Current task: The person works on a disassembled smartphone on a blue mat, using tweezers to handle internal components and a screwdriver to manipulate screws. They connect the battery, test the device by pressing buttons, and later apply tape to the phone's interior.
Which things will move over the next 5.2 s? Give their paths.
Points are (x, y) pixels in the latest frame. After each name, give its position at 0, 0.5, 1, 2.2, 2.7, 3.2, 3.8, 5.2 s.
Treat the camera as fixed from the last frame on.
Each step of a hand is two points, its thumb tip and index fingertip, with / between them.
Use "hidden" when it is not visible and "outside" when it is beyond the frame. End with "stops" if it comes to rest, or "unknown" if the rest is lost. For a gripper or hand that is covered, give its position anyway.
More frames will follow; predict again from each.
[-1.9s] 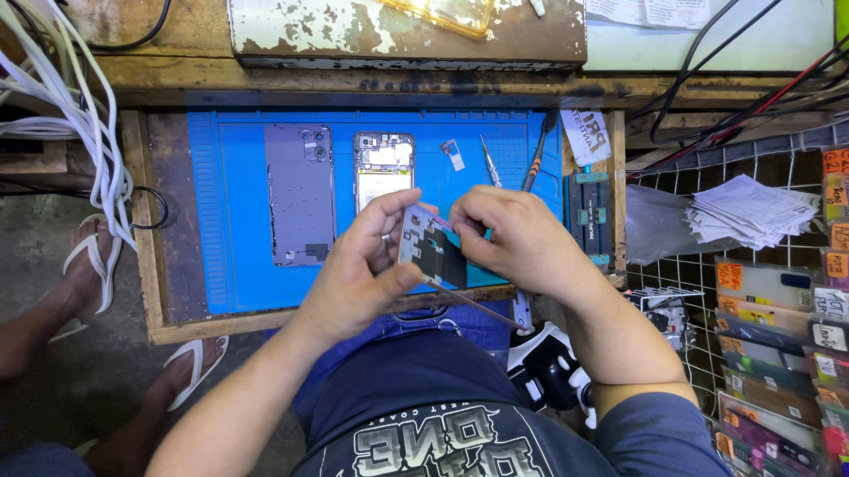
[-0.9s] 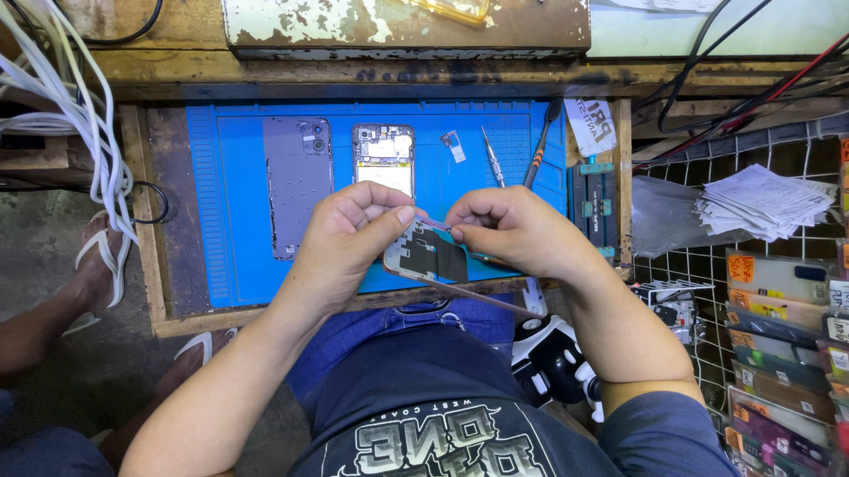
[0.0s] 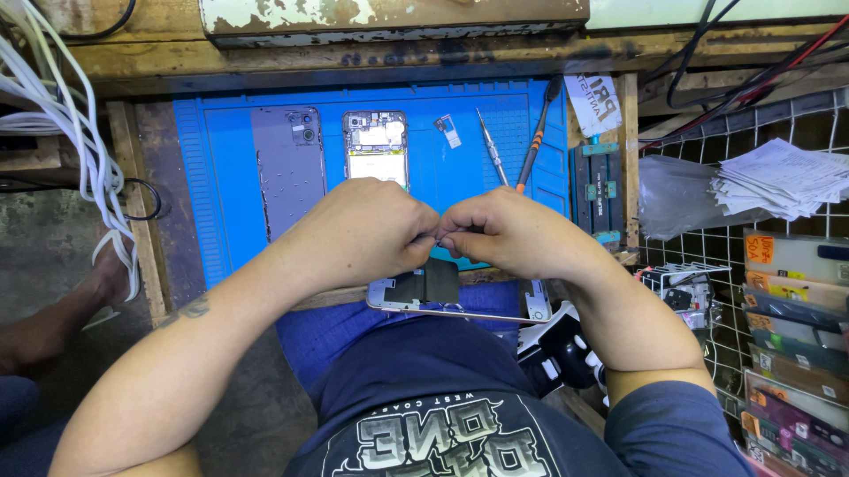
purple phone midframe with black sheet: (455, 282) (458, 280) (447, 286) (365, 177) (382, 194) (387, 205) (395, 232) (394, 235)
left hand: (421, 245)/(418, 246) (426, 246)/(407, 250) (417, 250)/(418, 247) (325, 165)/(336, 176) (334, 176)/(342, 183) (336, 188)/(342, 199) (350, 205)/(349, 219) (352, 208)/(353, 219)
right hand: (445, 246)/(441, 247) (446, 245)/(442, 247) (442, 248)/(434, 247) (527, 158)/(531, 139) outside outside (395, 203)/(353, 191) (395, 211)/(359, 198)

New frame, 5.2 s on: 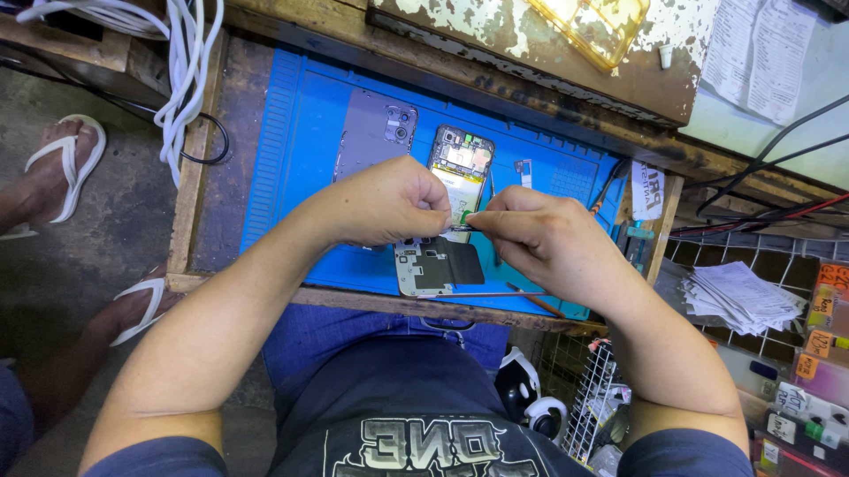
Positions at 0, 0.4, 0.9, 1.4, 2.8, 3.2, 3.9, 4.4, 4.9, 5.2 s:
purple phone midframe with black sheet: (478, 264) (479, 266) (480, 267) (484, 269) (498, 278) stops
black curved tweezers: hidden hidden hidden (540, 217) (561, 219) stops
left hand: (447, 226)/(439, 236) (447, 231)/(443, 236) (442, 238)/(437, 242) (445, 237)/(440, 240) (464, 242)/(444, 251) (470, 238)/(451, 249) (462, 226)/(456, 239) (457, 240)/(448, 243) (460, 238)/(447, 243) (470, 237)/(447, 244)
right hand: (499, 245)/(472, 223) (497, 246)/(473, 225) (491, 250)/(473, 230) (542, 229)/(528, 207) (549, 239)/(537, 229) stops

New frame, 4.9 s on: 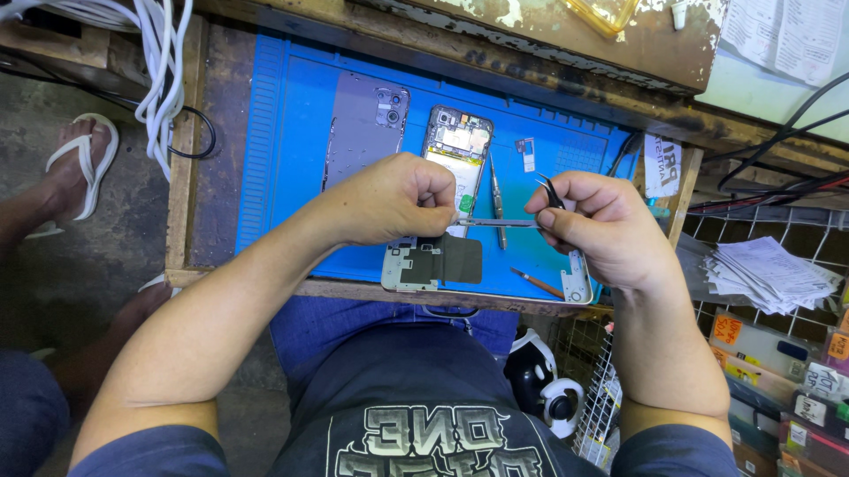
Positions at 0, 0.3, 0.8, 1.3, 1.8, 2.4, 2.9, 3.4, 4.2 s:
purple phone midframe with black sheet: (486, 260) (484, 261) (484, 259) (490, 238) (597, 201) (628, 211) stops
opened smartphone with exposed battery: (455, 168) (455, 168) (455, 168) (455, 168) (455, 168) (455, 168) (455, 168) (442, 179) (448, 118)
black curved tweezers: (553, 195) (554, 194) (556, 194) (579, 200) (644, 227) (625, 234) (633, 232) (620, 253) (620, 253)
left hand: (451, 223)/(438, 229) (461, 222)/(438, 229) (450, 194)/(449, 215) (434, 171)/(441, 165) (452, 197)/(431, 161) (481, 250)/(439, 166) (469, 250)/(431, 166) (459, 237)/(418, 167) (398, 78)/(478, 93)
right hand: (543, 217)/(535, 208) (543, 216)/(536, 207) (546, 214)/(538, 205) (559, 213)/(560, 199) (623, 223)/(630, 212) (609, 223)/(624, 212) (614, 218)/(631, 203) (458, 211)/(477, 158) (476, 161)/(492, 97)

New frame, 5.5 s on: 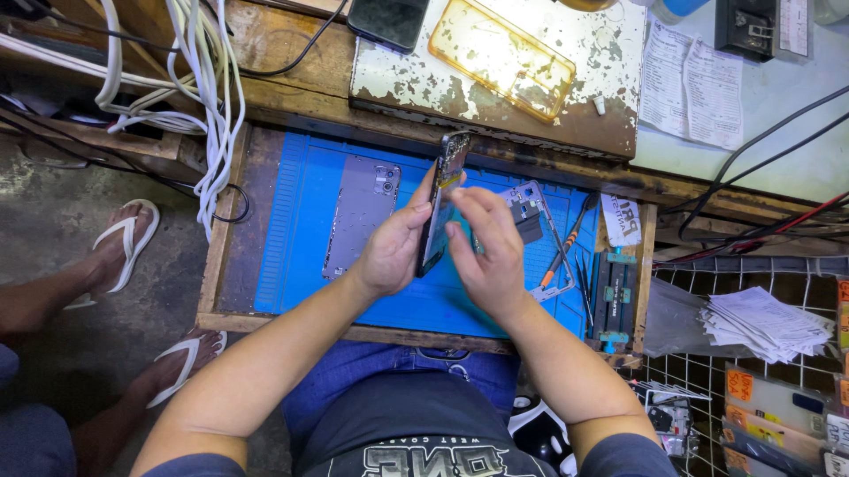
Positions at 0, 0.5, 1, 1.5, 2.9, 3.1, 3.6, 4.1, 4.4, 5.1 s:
opened smartphone with exposed battery: (442, 203) (441, 203) (448, 215) (455, 222) (458, 227) (458, 227) (455, 229) (453, 225) stops
left hand: (424, 206)/(450, 162) (433, 212)/(445, 159) (409, 193)/(463, 185) (411, 190)/(477, 198) (420, 200)/(480, 205) (424, 205)/(479, 200) (437, 210)/(478, 201) (433, 203)/(473, 216) (430, 201)/(470, 216) (423, 197)/(467, 212)
right hand: (450, 227)/(454, 194) (453, 233)/(444, 201) (477, 217)/(479, 195) (489, 212)/(491, 199) (489, 203)/(492, 191) (487, 207)/(491, 197) (479, 206)/(489, 200) (479, 210)/(492, 207) (480, 216)/(494, 213) (480, 228)/(495, 227)

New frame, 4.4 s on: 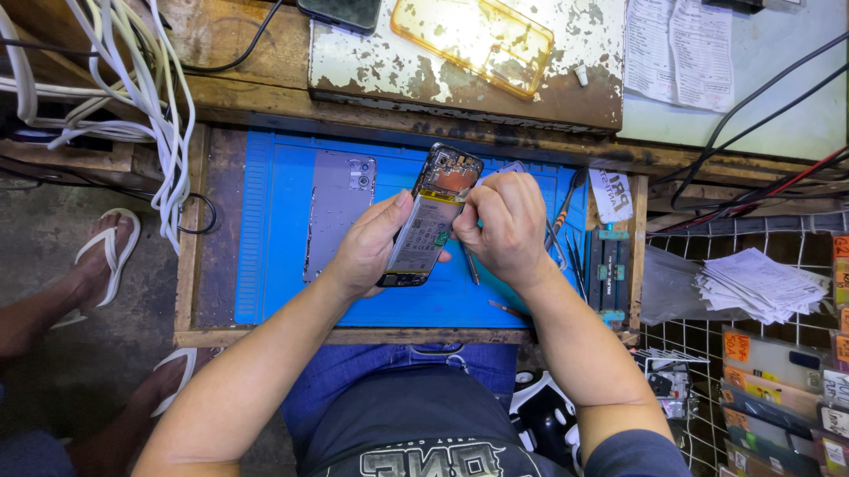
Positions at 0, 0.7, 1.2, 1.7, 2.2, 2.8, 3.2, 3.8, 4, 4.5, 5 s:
opened smartphone with exposed battery: (430, 216) (426, 212) (410, 198) (416, 200) (420, 202) (420, 202) (418, 200) (417, 202) (414, 202) (414, 204) (420, 208)
left hand: (403, 193)/(448, 204) (393, 190)/(444, 201) (365, 170)/(433, 166) (374, 173)/(438, 167) (381, 174)/(442, 169) (383, 176)/(442, 166) (383, 174)/(439, 163) (381, 176)/(438, 167) (378, 176)/(436, 166) (376, 178)/(436, 173) (391, 194)/(438, 184)
right hand: (457, 204)/(472, 201) (458, 217)/(473, 215) (479, 217)/(487, 216) (540, 163)/(540, 164) (645, 111)/(646, 125) (650, 157)/(654, 169) (652, 132)/(661, 142) (653, 123)/(661, 135) (667, 116)/(684, 118) (476, 189)/(474, 176) (446, 194)/(448, 186)

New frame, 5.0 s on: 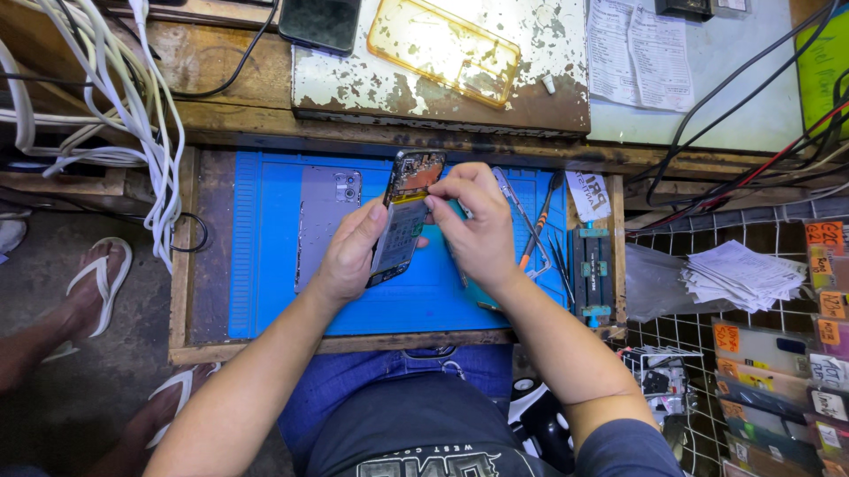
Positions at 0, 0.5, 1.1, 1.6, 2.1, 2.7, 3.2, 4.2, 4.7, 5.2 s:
opened smartphone with exposed battery: (405, 216) (408, 219) (413, 222) (413, 223) (410, 221) (413, 225) (418, 225) stops
left hand: (376, 203)/(421, 192) (380, 205)/(425, 194) (384, 208)/(429, 200) (386, 208)/(431, 207) (377, 203)/(426, 206) (388, 214)/(427, 200) (388, 211)/(434, 211) (395, 210)/(439, 216) (396, 213)/(440, 220) (373, 198)/(441, 209)
right hand: (429, 201)/(430, 193) (442, 198)/(453, 185) (440, 198)/(462, 177) (441, 200)/(464, 177) (435, 212)/(440, 200) (433, 210)/(437, 202) (444, 201)/(467, 177) (432, 205)/(440, 163) (433, 207)/(442, 170) (445, 200)/(455, 151)

